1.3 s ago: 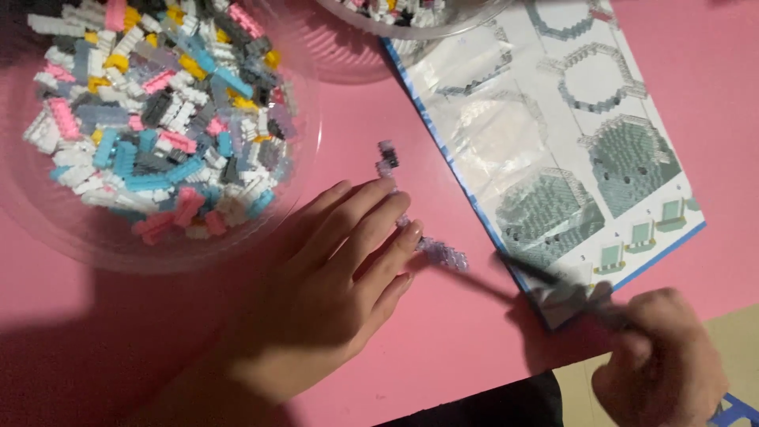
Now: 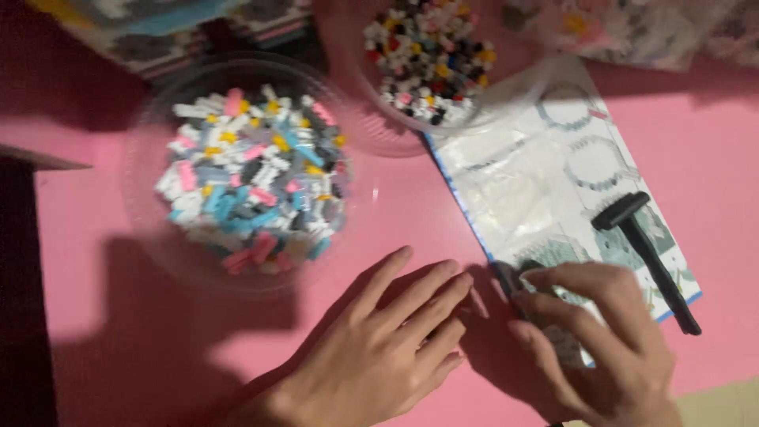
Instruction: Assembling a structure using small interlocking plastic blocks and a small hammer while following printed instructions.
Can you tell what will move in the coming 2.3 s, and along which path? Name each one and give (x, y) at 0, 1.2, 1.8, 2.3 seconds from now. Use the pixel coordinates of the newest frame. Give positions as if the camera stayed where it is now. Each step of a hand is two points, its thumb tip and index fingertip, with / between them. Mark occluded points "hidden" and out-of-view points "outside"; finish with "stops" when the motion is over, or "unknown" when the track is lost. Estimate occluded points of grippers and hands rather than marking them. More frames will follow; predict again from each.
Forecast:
left hand: (461, 346)/(465, 312) (420, 314)/(438, 309) (424, 298)/(448, 295) (424, 294)/(444, 290)
right hand: (512, 322)/(520, 301) (518, 70)/(523, 69) (493, 347)/(481, 338) (476, 328)/(482, 307)

